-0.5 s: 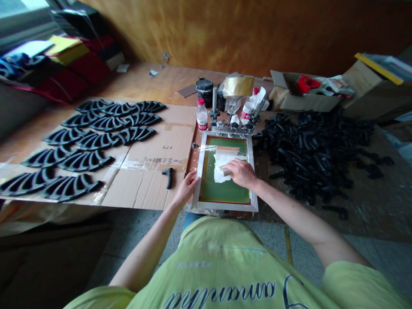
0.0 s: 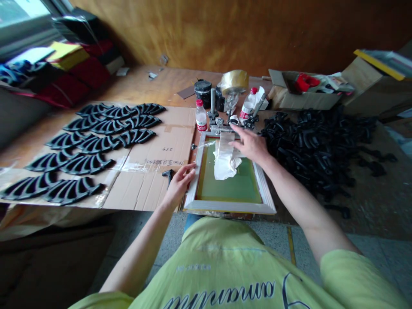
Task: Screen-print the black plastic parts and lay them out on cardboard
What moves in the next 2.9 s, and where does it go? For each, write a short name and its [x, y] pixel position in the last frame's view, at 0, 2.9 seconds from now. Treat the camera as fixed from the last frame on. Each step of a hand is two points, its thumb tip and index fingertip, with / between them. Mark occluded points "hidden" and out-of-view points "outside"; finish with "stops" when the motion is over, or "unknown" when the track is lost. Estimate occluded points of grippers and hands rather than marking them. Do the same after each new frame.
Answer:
left hand: [195, 170]/[197, 166] [189, 158]/[197, 160]

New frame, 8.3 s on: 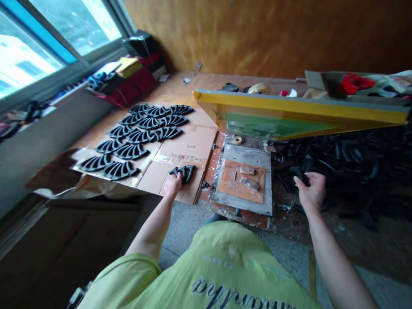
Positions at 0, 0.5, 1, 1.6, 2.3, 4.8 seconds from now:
screen-printing frame with green mesh: [277, 120] [277, 120] [277, 120] [242, 177] [241, 175] [247, 169]
ink-covered squeegee: hidden hidden hidden [248, 152] [246, 174] [250, 139]
curved black plastic part: [300, 174] [237, 174] hidden hidden hidden [171, 173]
right hand: [294, 177]/[302, 172] [243, 175]/[239, 174] [230, 190]/[229, 173] [259, 152]/[263, 138] [248, 180]/[242, 180] [282, 156]/[275, 155]

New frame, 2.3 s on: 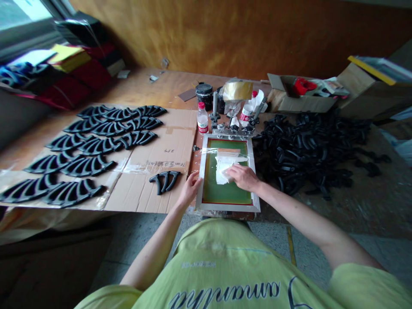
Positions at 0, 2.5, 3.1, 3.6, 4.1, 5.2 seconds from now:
screen-printing frame with green mesh: [227, 173] [234, 167] [227, 172] [228, 171] [245, 138] [253, 120]
ink-covered squeegee: [231, 172] [231, 138] [232, 179] [233, 171] [234, 119] [234, 119]
left hand: [203, 178]/[200, 173] [189, 157]/[200, 159] [204, 178]/[201, 172] [204, 177]/[201, 173] [182, 127]/[200, 131] unknown
right hand: [234, 177]/[229, 178] [261, 151]/[254, 150] [238, 178]/[232, 181] [231, 177]/[227, 174] [250, 151]/[251, 154] [266, 164]/[260, 162]

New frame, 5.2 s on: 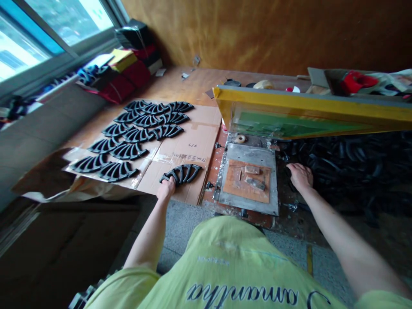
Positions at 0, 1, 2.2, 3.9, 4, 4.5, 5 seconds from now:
screen-printing frame with green mesh: [296, 116] [296, 116] [260, 167] [284, 116] [281, 119] [278, 116] [278, 116]
curved black plastic part: [194, 173] [188, 159] [171, 150] stops
curved black plastic part: [188, 172] [181, 156] [167, 148] stops
curved black plastic part: [182, 173] [176, 154] [162, 148] stops
curved black plastic part: [175, 174] [170, 153] [157, 148] stops
curved black plastic part: hidden [164, 155] [152, 149] stops
curved black plastic part: hidden [243, 173] hidden [250, 176] [250, 176] [205, 175] [188, 176]
right hand: [292, 171]/[285, 168] [253, 177]/[244, 173] [291, 163]/[289, 159] [257, 174]/[262, 174] [253, 177]/[258, 177] [272, 171]/[270, 170] [275, 172]/[277, 170]

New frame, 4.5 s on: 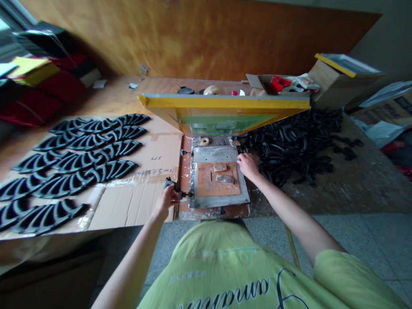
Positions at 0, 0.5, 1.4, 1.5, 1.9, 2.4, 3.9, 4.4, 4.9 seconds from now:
screen-printing frame with green mesh: [222, 116] [222, 116] [218, 172] [217, 172] [218, 172] hidden [234, 112] [232, 131] hidden
ink-covered squeegee: hidden hidden [212, 154] [212, 156] [218, 169] [213, 146] hidden [212, 118] [210, 160]
curved black plastic part: [173, 185] [155, 191] [152, 191] stops
curved black plastic part: hidden [242, 163] hidden hidden hidden hidden hidden [134, 196] [134, 196]
curved black plastic part: hidden hidden hidden hidden hidden hidden [238, 164] [217, 174] hidden
left hand: [175, 184]/[176, 193] [159, 184]/[155, 189] [193, 187]/[189, 178] stops
right hand: [237, 164]/[236, 164] [239, 164]/[240, 162] [220, 157]/[219, 144] [216, 161]/[214, 153] [224, 177]/[220, 179] [222, 146]/[220, 131] [245, 168]/[239, 163] [230, 170]/[224, 168] [216, 163]/[216, 159]

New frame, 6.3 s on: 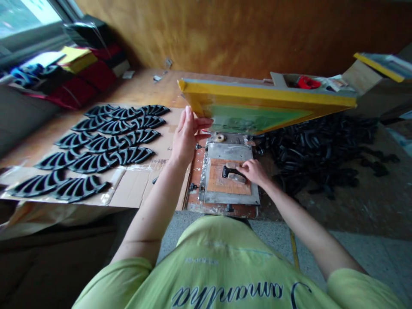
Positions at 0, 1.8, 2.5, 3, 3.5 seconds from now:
screen-printing frame with green mesh: [254, 107] [234, 169] [230, 170] [231, 171] [259, 110]
ink-covered squeegee: hidden [233, 138] [236, 170] [227, 155] hidden
curved black plastic part: [232, 172] [153, 184] stops
left hand: [189, 112]/[197, 110] [195, 161]/[202, 162] [205, 179]/[202, 172] [205, 178]/[201, 170] [187, 113]/[200, 114]

